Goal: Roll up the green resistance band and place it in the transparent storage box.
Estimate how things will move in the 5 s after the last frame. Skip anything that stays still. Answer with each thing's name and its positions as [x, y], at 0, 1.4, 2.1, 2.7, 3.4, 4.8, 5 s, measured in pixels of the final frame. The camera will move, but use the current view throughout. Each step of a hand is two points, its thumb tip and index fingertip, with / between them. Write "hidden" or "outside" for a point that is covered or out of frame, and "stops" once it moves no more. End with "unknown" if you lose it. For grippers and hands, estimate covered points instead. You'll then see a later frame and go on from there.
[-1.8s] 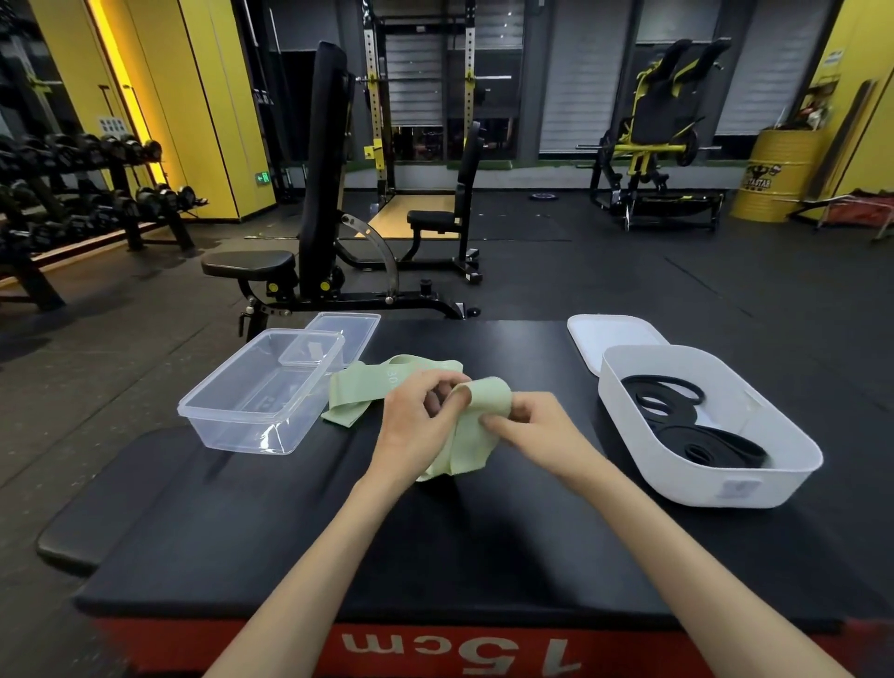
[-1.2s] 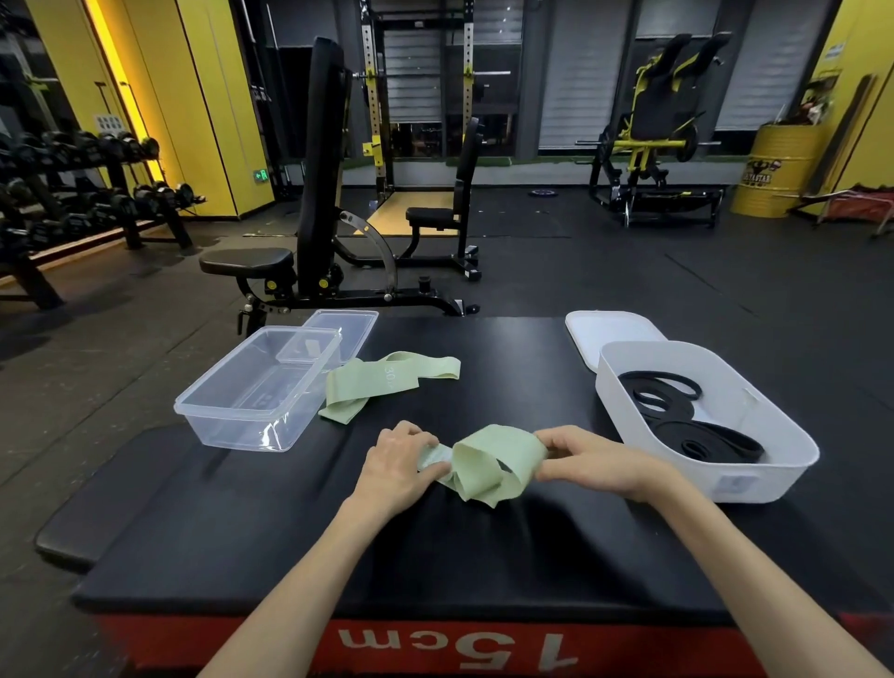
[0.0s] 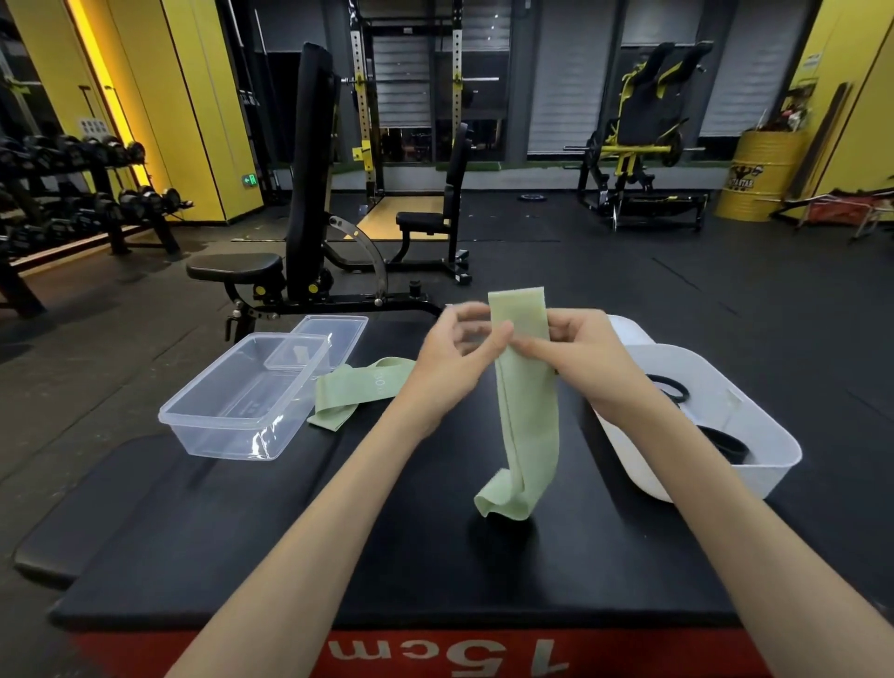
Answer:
light green resistance band: [525, 405] [488, 462] [486, 470] stops
left hand: [514, 326]/[497, 315] [489, 547]/[488, 540] [474, 542]/[484, 541] [480, 547]/[482, 546] [473, 542]/[474, 546] [479, 541]/[480, 537] [480, 546]/[480, 541]
right hand: [513, 338]/[504, 325] [505, 550]/[499, 544] [502, 543]/[497, 543] [506, 547]/[495, 544] [511, 546]/[502, 548] [503, 545]/[493, 540] [506, 549]/[497, 542]

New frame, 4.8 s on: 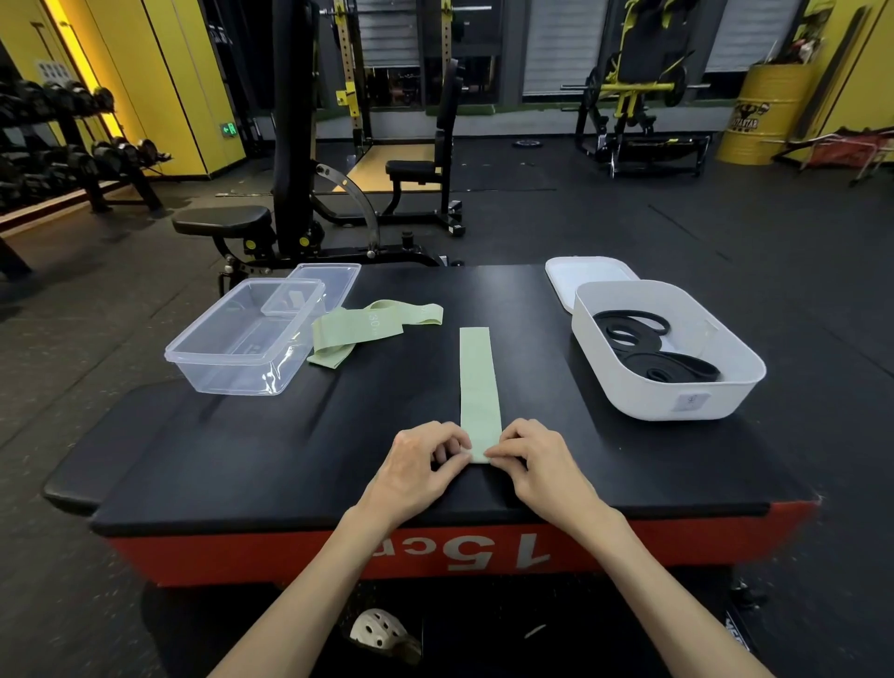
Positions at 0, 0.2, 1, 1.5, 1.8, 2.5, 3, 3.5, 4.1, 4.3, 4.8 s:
right hand: [491, 458]/[483, 455] [494, 462]/[486, 457] [498, 457]/[488, 454] [498, 464]/[486, 462] [503, 460]/[496, 460] [493, 462]/[489, 456] [496, 451]/[494, 454] [495, 463]/[489, 455] [506, 470]/[495, 469] [506, 480]/[496, 479] [508, 461]/[495, 461]

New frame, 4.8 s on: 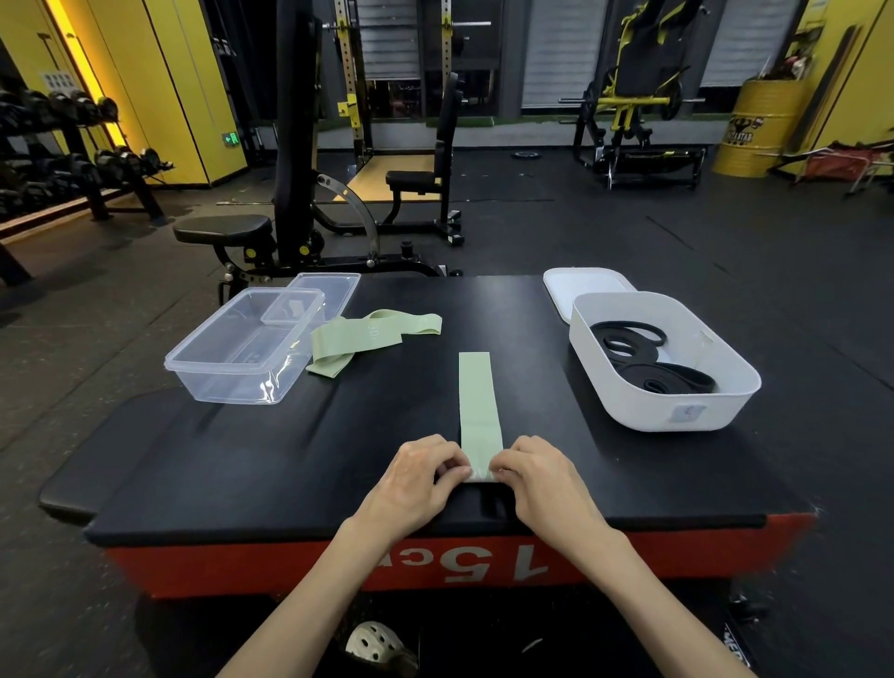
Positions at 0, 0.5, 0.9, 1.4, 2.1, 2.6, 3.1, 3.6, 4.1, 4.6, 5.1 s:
left hand: [467, 467]/[466, 470] [467, 462]/[468, 466] [467, 467]/[470, 460] [470, 461]/[470, 454] [467, 465]/[473, 452] [467, 454]/[471, 443] [469, 475]/[474, 472] [470, 478]/[468, 469] [470, 464]/[469, 458] [469, 453]/[472, 450] [469, 458]/[472, 446]
right hand: [506, 471]/[492, 471] [497, 462]/[482, 456] [495, 456]/[482, 451] [494, 459]/[488, 456] [499, 449]/[486, 440] [496, 453]/[487, 438] [504, 493]/[492, 483] [497, 475]/[489, 463] [501, 466]/[496, 469] [497, 457]/[489, 452] [501, 451]/[493, 454]

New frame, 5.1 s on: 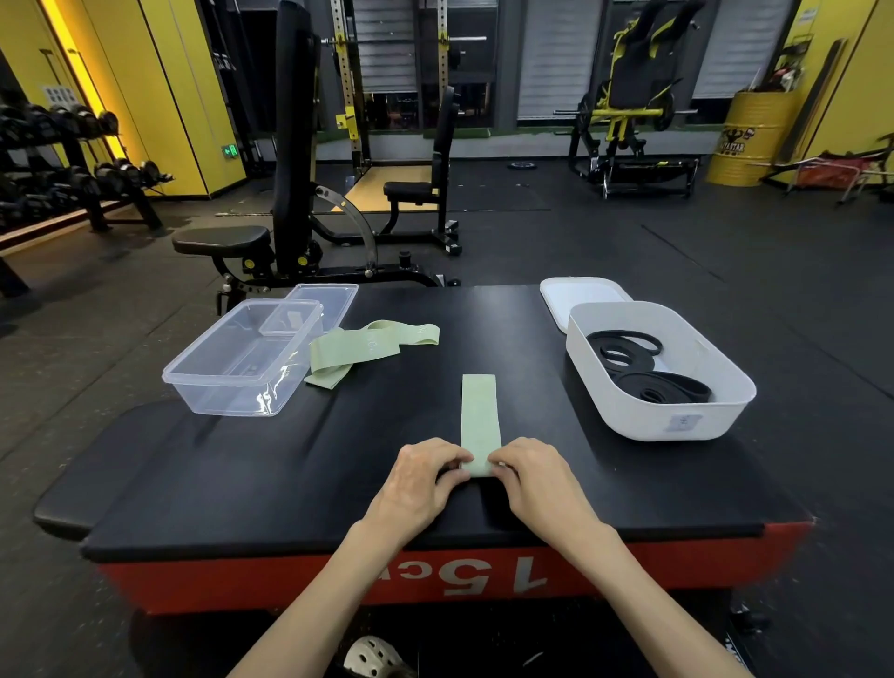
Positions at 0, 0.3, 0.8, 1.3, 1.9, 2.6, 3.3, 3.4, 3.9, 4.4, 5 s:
light green resistance band: [481, 428] [480, 427] [479, 444] [477, 441] [477, 437] [477, 433] [478, 430] [477, 430] [479, 452] [477, 449] [477, 444]
left hand: [468, 469]/[471, 457] [472, 472]/[472, 450] [471, 488]/[471, 470] [471, 471]/[469, 468] [466, 478]/[467, 462] [473, 464]/[470, 445] [471, 458]/[470, 441] [470, 463]/[469, 441] [473, 481]/[472, 459] stops
right hand: [499, 462]/[491, 465] [495, 463]/[486, 447] [502, 480]/[494, 482] [493, 477]/[487, 465] [494, 464]/[486, 449] [496, 460]/[486, 455] [496, 460]/[483, 446] [496, 457]/[483, 445] [501, 476]/[490, 475] [498, 462]/[491, 460] [495, 464]/[487, 458]

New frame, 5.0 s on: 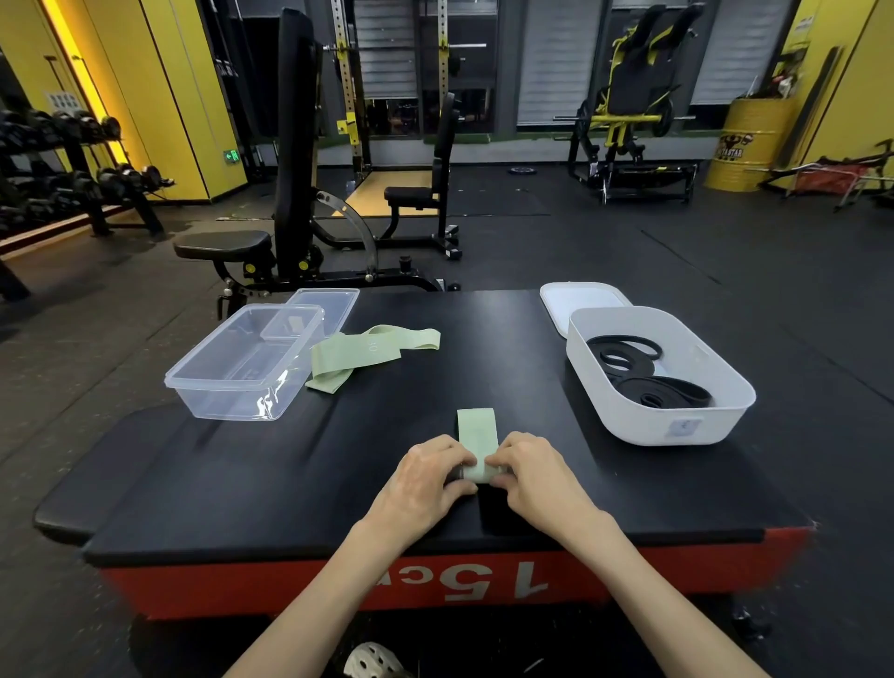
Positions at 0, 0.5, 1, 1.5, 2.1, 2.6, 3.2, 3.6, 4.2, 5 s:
left hand: [475, 481]/[474, 459] [469, 467]/[470, 453] [469, 470]/[469, 451] [464, 454]/[469, 441] [479, 480]/[477, 462] [469, 457]/[475, 444] [468, 465]/[474, 444] [465, 462]/[472, 447] [476, 477]/[476, 457] [476, 469]/[470, 451]
right hand: [496, 469]/[488, 463] [491, 469]/[477, 448] [496, 459]/[479, 450] [496, 463]/[480, 454] [489, 475]/[476, 461] [490, 474]/[483, 451] [494, 461]/[491, 451] [493, 471]/[480, 452] stops

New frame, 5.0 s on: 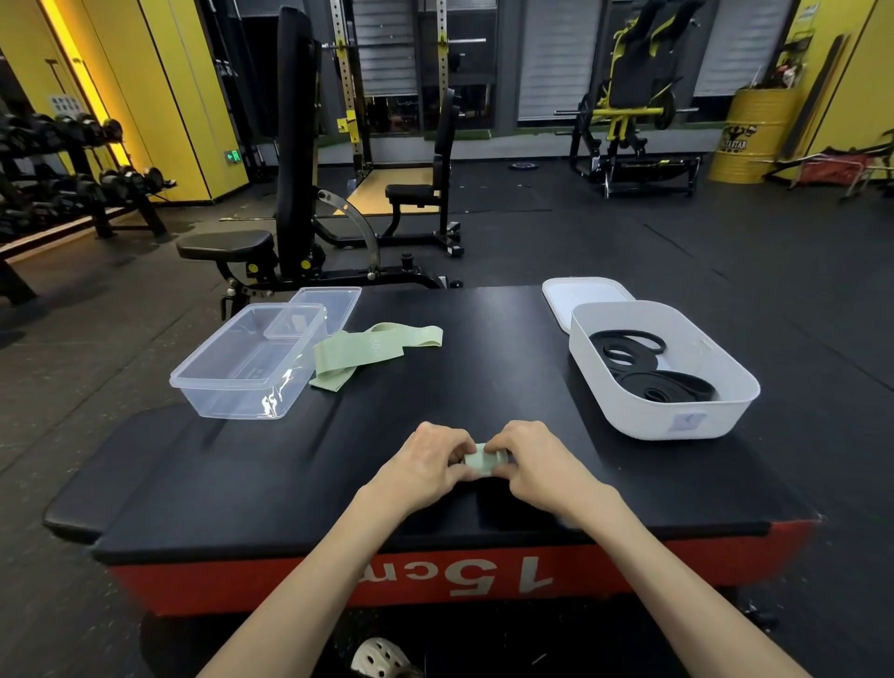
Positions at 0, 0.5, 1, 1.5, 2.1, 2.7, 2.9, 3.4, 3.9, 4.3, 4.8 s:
light green resistance band: [483, 460] [481, 455] [480, 448] [481, 449] [422, 404] [273, 344] [261, 362] [265, 407] [271, 414] stops
left hand: [480, 465]/[473, 447] [481, 460]/[469, 441] [473, 443]/[470, 442] [496, 443]/[488, 440] [419, 403]/[423, 397] [267, 346]/[273, 337] [258, 364]/[262, 358] [260, 397]/[276, 402] [256, 394]/[273, 401] [264, 400]/[273, 399] [316, 338]/[291, 354]
right hand: [495, 460]/[479, 448] [499, 454]/[485, 441] [493, 443]/[485, 441] [487, 443]/[484, 441] [433, 394]/[436, 380] [359, 366]/[364, 351] [354, 382]/[362, 360] [356, 381]/[361, 362] [357, 382]/[363, 368] [359, 383]/[365, 372] [371, 369]/[355, 340]

